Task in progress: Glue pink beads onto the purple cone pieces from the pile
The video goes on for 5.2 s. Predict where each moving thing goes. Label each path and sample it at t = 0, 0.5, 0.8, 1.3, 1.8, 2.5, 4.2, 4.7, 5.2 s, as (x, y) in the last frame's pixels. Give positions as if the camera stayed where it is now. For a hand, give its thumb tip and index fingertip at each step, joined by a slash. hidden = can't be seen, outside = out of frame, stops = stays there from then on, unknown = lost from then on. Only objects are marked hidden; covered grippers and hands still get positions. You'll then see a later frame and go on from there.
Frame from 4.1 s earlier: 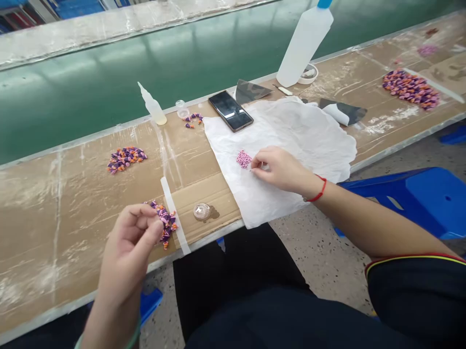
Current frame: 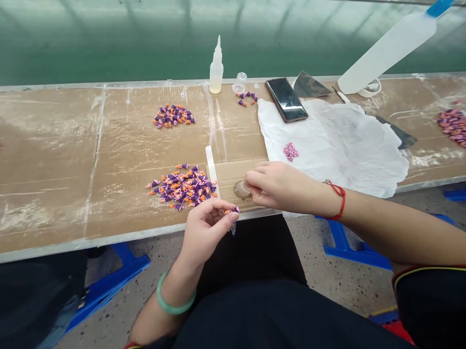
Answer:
purple cone piece: (235, 209) (235, 209) (255, 219) (267, 221) (272, 219) (276, 221) hidden hidden hidden
tiny pink bead: (263, 202) (257, 195) (264, 212) (272, 219) (272, 217) hidden hidden hidden hidden
left hand: (241, 215)/(235, 211) (243, 213)/(234, 211) (263, 228)/(251, 221) (275, 230)/(260, 225) (281, 229)/(267, 221) (290, 230)/(267, 225) (156, 134)/(157, 125) (160, 150)/(161, 158) (210, 203)/(198, 205)
right hand: (248, 187)/(257, 194) (261, 196)/(270, 202) (262, 218)/(273, 218) (274, 218)/(286, 226) (277, 218)/(287, 230) (284, 217)/(296, 235) unknown

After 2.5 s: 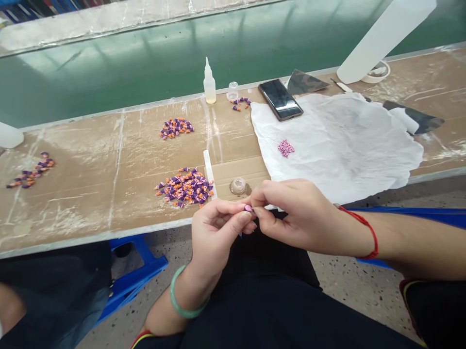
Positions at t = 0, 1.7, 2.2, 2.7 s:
left hand: (256, 214)/(244, 213) (162, 145)/(163, 137) (162, 157)/(163, 164) (198, 197)/(191, 200)

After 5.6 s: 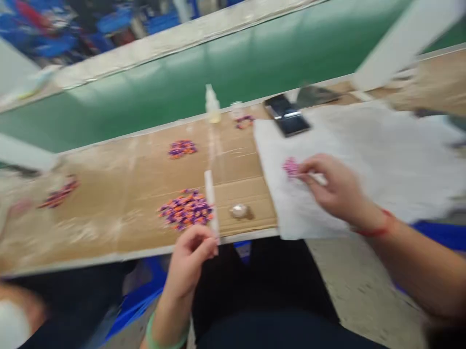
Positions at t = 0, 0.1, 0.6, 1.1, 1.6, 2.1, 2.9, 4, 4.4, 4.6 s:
purple cone piece: hidden (227, 238) (244, 234) (264, 230) (257, 232) (256, 233) hidden (287, 256) (274, 247) (269, 244)
left hand: (219, 236)/(216, 242) (226, 232)/(223, 238) (289, 219)/(287, 228) (264, 223)/(263, 229) (256, 225)/(254, 232) (256, 226)/(252, 232) (286, 235)/(283, 219) (298, 249)/(289, 248) (270, 232)/(265, 244) (267, 233)/(264, 246)
right hand: (300, 176)/(299, 179) (308, 180)/(309, 185) (314, 192)/(313, 203) (310, 182)/(308, 186) (314, 183)/(314, 183) (304, 186)/(305, 192) (304, 205)/(310, 212) (285, 235)/(286, 243) (272, 235)/(270, 235) (279, 233)/(279, 240)

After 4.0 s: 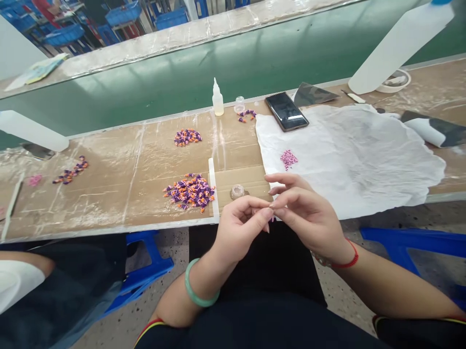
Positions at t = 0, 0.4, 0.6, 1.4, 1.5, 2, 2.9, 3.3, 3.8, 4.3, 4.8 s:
purple cone piece: (272, 219) (262, 216) (258, 215) (251, 222) (250, 223) (237, 217) (220, 209) (221, 210) (216, 209) (225, 216) (229, 216)
tiny pink bead: hidden hidden (264, 207) hidden hidden hidden hidden hidden (233, 201) (234, 216) (236, 215)
left hand: (281, 210)/(275, 216) (260, 203)/(255, 215) (257, 206)/(255, 217) (256, 209)/(249, 221) (257, 210)/(247, 223) (245, 216)/(246, 227) (221, 211)/(219, 213) (224, 213)/(220, 214) (218, 212)/(213, 213) (228, 222)/(220, 222) (232, 222)/(225, 222)
right hand: (272, 206)/(272, 211) (262, 206)/(260, 207) (268, 206)/(267, 210) (260, 211)/(259, 221) (257, 215)/(255, 225) (253, 214)/(257, 221) (247, 192)/(253, 194) (241, 192)/(251, 196) (232, 201)/(241, 205) (236, 213)/(243, 222) (241, 213)/(246, 222)

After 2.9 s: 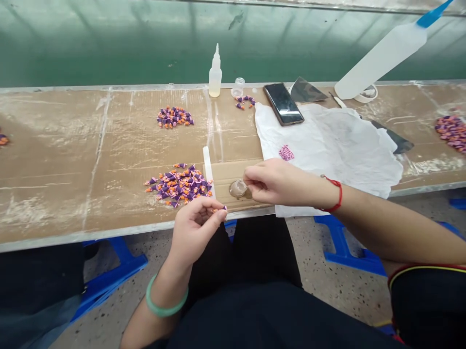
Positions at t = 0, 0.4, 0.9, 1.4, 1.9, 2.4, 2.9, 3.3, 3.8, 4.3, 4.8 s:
purple cone piece: (224, 208) (224, 208) (229, 211) (245, 221) (250, 220) (253, 222) (255, 222) (255, 222) (250, 213) (232, 202) hidden
tiny pink bead: hidden hidden (245, 200) (253, 219) (255, 218) (257, 219) (257, 216) (257, 213) (257, 210) hidden hidden
left hand: (226, 210)/(223, 213) (228, 212)/(224, 214) (232, 215)/(224, 215) (252, 229)/(238, 227) (256, 228)/(244, 227) (261, 229)/(248, 228) (265, 228)/(250, 229) (264, 229)/(253, 227) (257, 220)/(249, 212) (226, 205)/(231, 203) (174, 175)/(170, 172)
right hand: (252, 188)/(261, 190) (244, 188)/(255, 193) (244, 200)/(255, 205) (255, 215)/(266, 227) (260, 215)/(268, 226) (265, 217)/(271, 228) (262, 218)/(274, 231) (263, 220)/(273, 233) (277, 198)/(274, 199) (316, 167)/(307, 186) (299, 168)/(296, 172)

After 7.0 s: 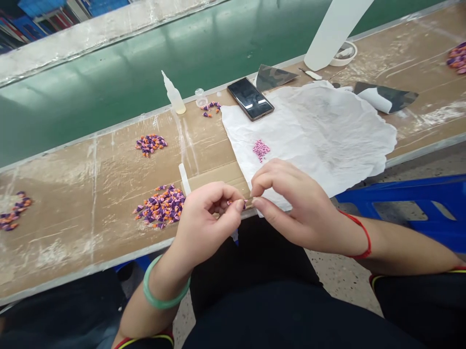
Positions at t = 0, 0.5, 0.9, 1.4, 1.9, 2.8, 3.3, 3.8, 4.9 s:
purple cone piece: (230, 204) (216, 209) (205, 213) (199, 224) (191, 223) (197, 228) (199, 228) (201, 227) hidden
tiny pink bead: (250, 202) (239, 203) (231, 205) hidden hidden (206, 225) (208, 227) hidden hidden
left hand: (241, 202)/(241, 212) (236, 206)/(238, 218) (203, 214)/(202, 212) (197, 227)/(199, 225) (191, 224)/(190, 225) (200, 233)/(194, 231) (204, 233)/(198, 231) (203, 233)/(198, 230) (174, 205)/(176, 201)
right hand: (256, 198)/(259, 208) (250, 204)/(255, 214) (235, 201)/(242, 209) (217, 197)/(229, 200) (216, 196)/(226, 200) (209, 227)/(213, 232) (211, 227)/(215, 235) (209, 226)/(214, 237) (238, 176)/(238, 184)

